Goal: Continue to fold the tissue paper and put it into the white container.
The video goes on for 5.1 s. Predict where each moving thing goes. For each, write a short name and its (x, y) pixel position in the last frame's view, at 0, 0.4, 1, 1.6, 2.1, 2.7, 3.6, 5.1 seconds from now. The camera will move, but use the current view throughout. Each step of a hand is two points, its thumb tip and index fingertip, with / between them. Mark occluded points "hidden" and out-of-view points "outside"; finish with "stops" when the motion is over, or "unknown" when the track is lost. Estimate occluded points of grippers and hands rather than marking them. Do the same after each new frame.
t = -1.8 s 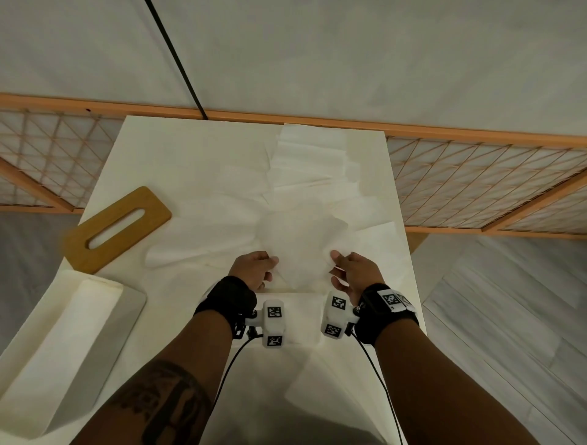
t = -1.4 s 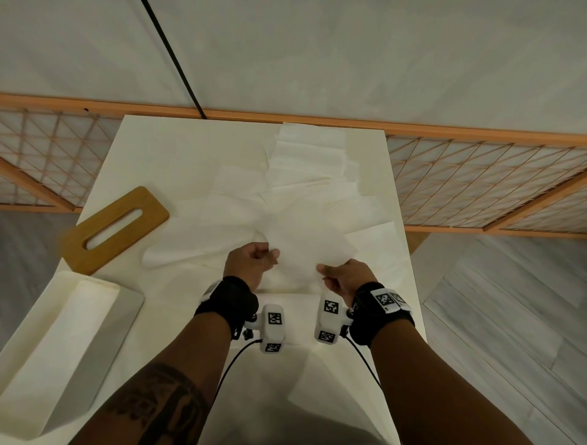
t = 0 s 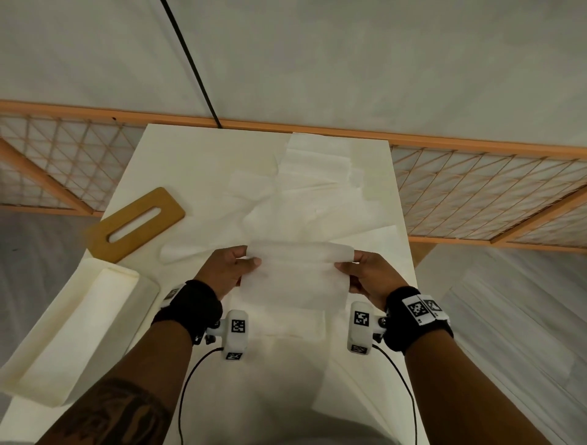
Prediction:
white tissue sheet: (297, 273) (277, 290) (276, 323) (277, 313) (273, 316) stops
white tissue sheet: (280, 220) (280, 220) (280, 220) (280, 220) (269, 229) (275, 242) (289, 268) (284, 274)
left hand: (260, 261)/(264, 256) (234, 280)/(246, 277) (241, 312)/(244, 313) (244, 313)/(246, 296) (243, 315)/(246, 298) (242, 285)/(240, 278) (263, 245)/(265, 240) (243, 267)/(247, 261)
right hand: (333, 263)/(327, 260) (337, 275)/(318, 272) (319, 320)/(321, 307) (315, 305)/(317, 301) (295, 250)/(309, 244) (311, 255)/(301, 250) (334, 235)/(314, 268) (323, 270)/(311, 263)

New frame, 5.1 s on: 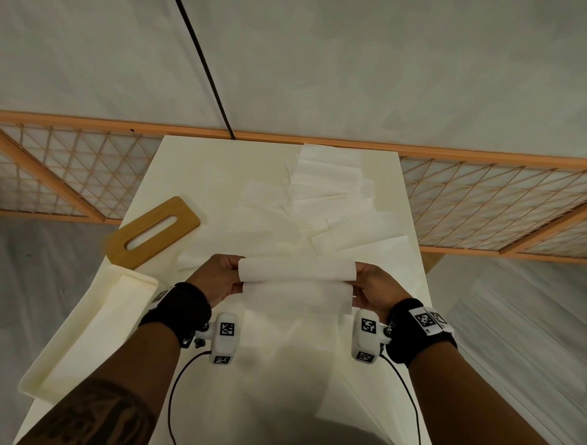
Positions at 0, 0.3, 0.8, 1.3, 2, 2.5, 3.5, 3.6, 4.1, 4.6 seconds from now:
white tissue sheet: (297, 283) (292, 297) (294, 322) (292, 325) (286, 329) (286, 329) (286, 329) (286, 329) hidden hidden
white tissue sheet: (225, 246) (225, 246) (225, 246) (225, 246) (229, 250) (289, 242) (300, 277) (300, 279) (290, 310) (293, 324)
left hand: (260, 275)/(264, 269) (243, 280)/(262, 280) (259, 320)/(263, 311) (256, 323)/(261, 312) (250, 296)/(240, 294) (244, 229)/(255, 247) (266, 273)/(271, 259) (265, 274)/(270, 260) (240, 284)/(262, 285) (256, 325)/(258, 315)
right hand: (338, 279)/(327, 273) (345, 291)/(324, 288) (331, 326)/(328, 320) (327, 313)/(326, 310) (259, 244)/(268, 251) (306, 228)/(299, 224) (342, 274)/(332, 264) (345, 278)/(333, 264) (347, 288)/(333, 287) (334, 323)/(332, 318)

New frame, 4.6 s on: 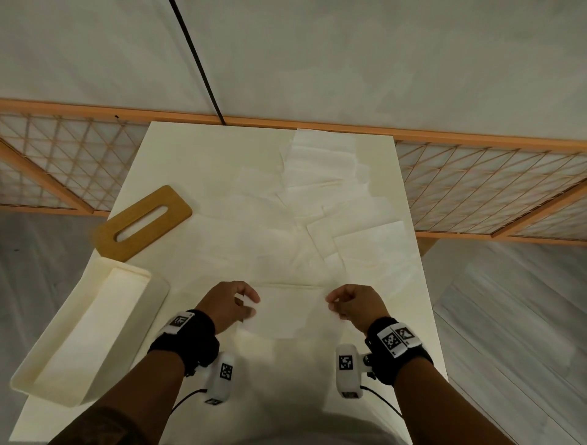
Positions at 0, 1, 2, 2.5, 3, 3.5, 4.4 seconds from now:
white tissue sheet: (248, 250) (247, 250) (262, 252) (297, 272) (301, 284) (290, 303) (280, 310)
left hand: (253, 314)/(254, 304) (252, 308)/(253, 293) (219, 261)/(228, 264) (262, 244)/(264, 246) (263, 271)/(264, 272) (243, 293)/(256, 289) (246, 308)/(250, 297)
right hand: (331, 309)/(329, 304) (291, 269)/(290, 267) (304, 250)/(300, 247) (336, 263)/(326, 266) (338, 275)/(327, 270) (347, 291)/(325, 287) (319, 306)/(316, 293)

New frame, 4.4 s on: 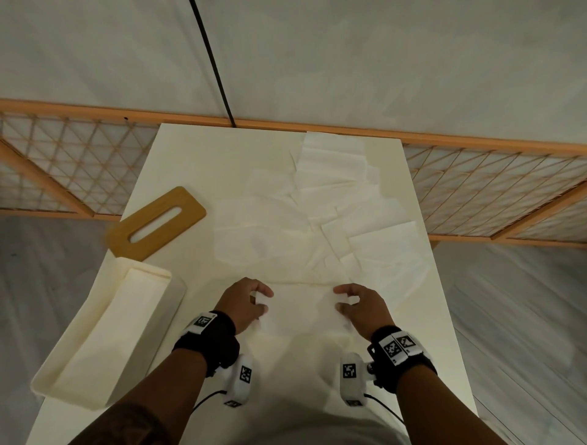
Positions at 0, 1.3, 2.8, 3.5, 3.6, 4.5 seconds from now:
white tissue sheet: (385, 248) (391, 241) (308, 267) (305, 303) (305, 304) (305, 310)
left hand: (265, 308)/(269, 297) (282, 282)/(279, 279) (272, 251)/(267, 253) (271, 300)/(266, 281) (269, 300)/(267, 280) (276, 295)/(273, 280)
right hand: (337, 305)/(335, 292) (365, 244)/(364, 245) (335, 255)/(337, 259) (337, 309)/(347, 297) (339, 310)/(349, 298) (342, 259)/(348, 246)

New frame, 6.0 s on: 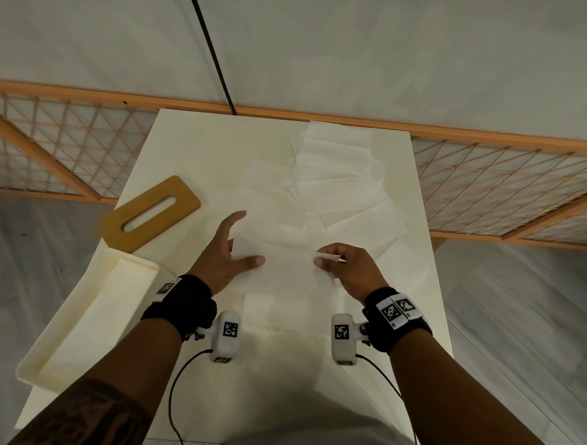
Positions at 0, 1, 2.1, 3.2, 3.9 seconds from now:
white tissue sheet: (284, 271) (293, 304) (294, 308) (296, 316) (296, 316)
white tissue sheet: (268, 175) (268, 175) (268, 175) (275, 181) (284, 269)
left hand: (262, 258)/(250, 218) (263, 299)/(259, 278) (281, 249)/(281, 235) (298, 233)/(296, 214) (246, 235)/(253, 248)
right hand: (315, 259)/(318, 258) (327, 304)/(336, 287) (329, 305)/(342, 288) (333, 274)/(336, 266) (303, 255)/(299, 251)

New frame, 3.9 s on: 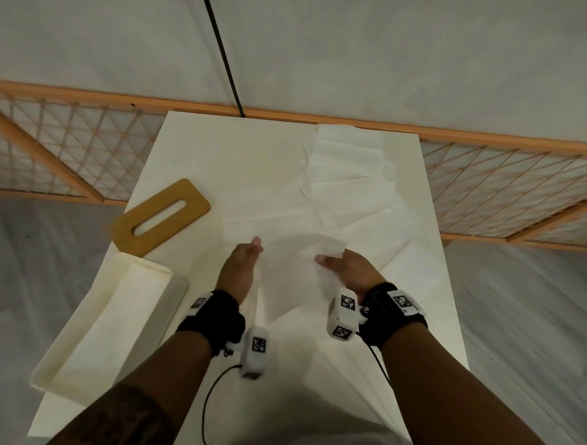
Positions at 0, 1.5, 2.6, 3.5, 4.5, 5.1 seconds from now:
white tissue sheet: (298, 273) (323, 306) (314, 315) (304, 308) stops
white tissue sheet: (266, 216) (266, 216) (266, 216) (266, 216) (273, 233) (302, 249)
left hand: (260, 239)/(265, 252) (275, 284)/(279, 276) (271, 309)/(284, 299) (268, 284)/(271, 276) (246, 278)/(260, 276) (248, 214)/(269, 236)
right hand: (318, 259)/(313, 255) (353, 292)/(346, 283) (347, 318)/(339, 303) (339, 314)/(338, 296) (297, 222)/(296, 234) (335, 268)/(322, 251)

